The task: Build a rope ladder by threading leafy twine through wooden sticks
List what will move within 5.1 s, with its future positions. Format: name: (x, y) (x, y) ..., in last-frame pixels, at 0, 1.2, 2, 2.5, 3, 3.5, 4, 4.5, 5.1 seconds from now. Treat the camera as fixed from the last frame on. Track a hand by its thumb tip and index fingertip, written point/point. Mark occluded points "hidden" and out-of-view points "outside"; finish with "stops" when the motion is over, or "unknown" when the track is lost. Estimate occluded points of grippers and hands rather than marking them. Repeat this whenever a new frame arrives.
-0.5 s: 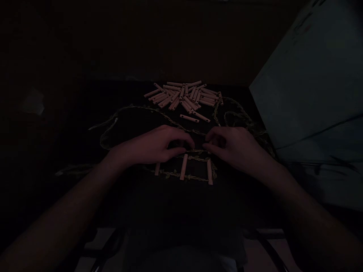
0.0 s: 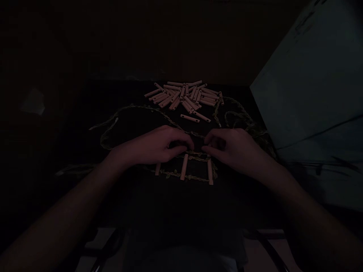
left hand: (186, 149)/(196, 151) (195, 160)/(192, 153) (190, 139)/(194, 138) (184, 134)/(187, 131) (191, 139)/(188, 139) (188, 151)/(184, 150) (189, 155)/(188, 149) (182, 167)/(189, 161) (187, 170)/(189, 161)
right hand: (204, 149)/(206, 147) (203, 160)/(208, 153) (203, 152)/(208, 148) (204, 138)/(201, 136) (205, 138)/(204, 134) (207, 138)/(208, 138) (206, 140)/(207, 139) (207, 170)/(208, 155) (209, 167)/(208, 156)

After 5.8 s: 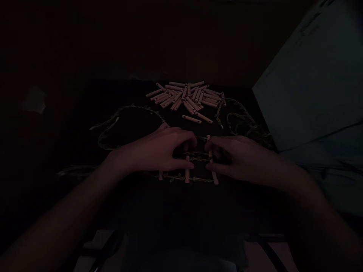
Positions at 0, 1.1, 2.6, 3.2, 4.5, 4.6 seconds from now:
left hand: (195, 167)/(194, 151) (196, 161)/(193, 154) (197, 162)/(194, 154) (194, 154)/(196, 144) (185, 138)/(184, 137) (185, 137)/(184, 137)
right hand: (210, 165)/(211, 157) (212, 163)/(211, 158) (209, 161)/(204, 155) (209, 160)/(207, 156) (208, 161)/(206, 156) (206, 159)/(206, 154)

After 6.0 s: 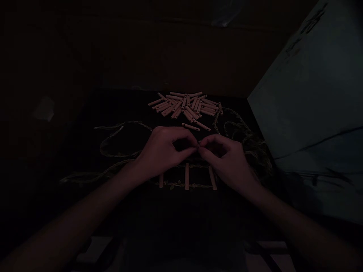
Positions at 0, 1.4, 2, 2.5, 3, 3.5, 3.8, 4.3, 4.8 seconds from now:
leafy twine strand: (199, 145) (198, 147) (198, 146) (197, 148) (196, 149) (196, 151) (197, 153) stops
left hand: (195, 148)/(197, 147) (194, 148)/(197, 146) (194, 149)/(197, 147) (189, 151)/(198, 152) (189, 154)/(193, 153) (190, 154)/(193, 153) (189, 156)/(194, 156) (190, 157)/(196, 156) (189, 158)/(193, 158)
right hand: (200, 149)/(199, 148) (201, 150)/(201, 150) (200, 150)/(200, 150) (199, 151)/(198, 151) (199, 154)/(198, 154) (198, 154)/(197, 154) (200, 155)/(199, 155) (200, 157)/(201, 157) (198, 158)/(199, 158)

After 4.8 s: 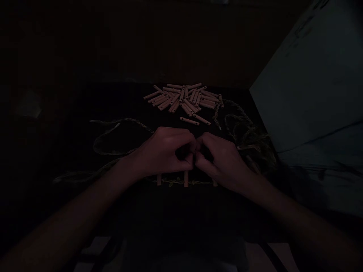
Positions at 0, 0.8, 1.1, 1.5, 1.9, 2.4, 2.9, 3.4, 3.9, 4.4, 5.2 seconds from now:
left hand: (188, 154)/(192, 154) (189, 152)/(194, 151) (189, 154)/(191, 155) (188, 155)/(193, 158) (193, 157)/(194, 160) (192, 157)/(193, 160) (189, 156)/(194, 158) (192, 157)/(197, 159) (200, 151)/(185, 164) (193, 152)/(184, 163) (193, 151)/(190, 161)
right hand: (197, 154)/(198, 154) (199, 151)/(199, 152) (197, 152)/(197, 155) (198, 156)/(201, 159) (198, 157)/(204, 159) (195, 155)/(201, 160) (197, 156)/(201, 158) (201, 158)/(204, 158) (201, 151)/(201, 153) (199, 152)/(199, 148) (200, 150)/(199, 151)

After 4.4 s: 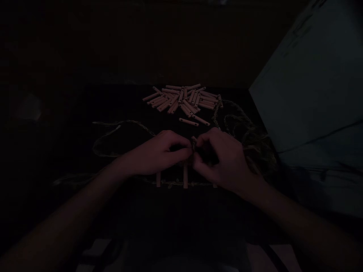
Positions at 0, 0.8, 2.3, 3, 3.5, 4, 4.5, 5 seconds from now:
left hand: (192, 153)/(183, 164) (192, 153)/(189, 162) (192, 153)/(185, 163) (193, 158)/(190, 168) (188, 156)/(195, 154) (186, 160)/(191, 158) (185, 159)/(192, 160) (187, 156)/(194, 159)
right hand: (198, 153)/(198, 149) (199, 151)/(198, 152) (198, 149)/(196, 149) (198, 155)/(199, 157) (198, 156)/(200, 157) (195, 160)/(198, 161) (194, 160)/(194, 162) (197, 156)/(195, 159)

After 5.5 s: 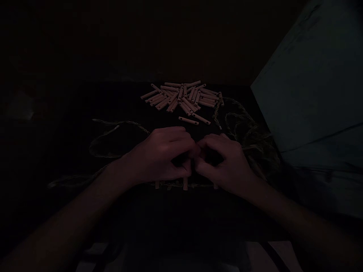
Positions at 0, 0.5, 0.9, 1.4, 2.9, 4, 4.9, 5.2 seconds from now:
left hand: (187, 157)/(194, 162) (189, 160)/(196, 164) (189, 162)/(194, 167) (190, 158)/(194, 162) (194, 161)/(191, 164) (186, 154)/(193, 156) (188, 155)/(197, 158) (186, 161)/(191, 164)

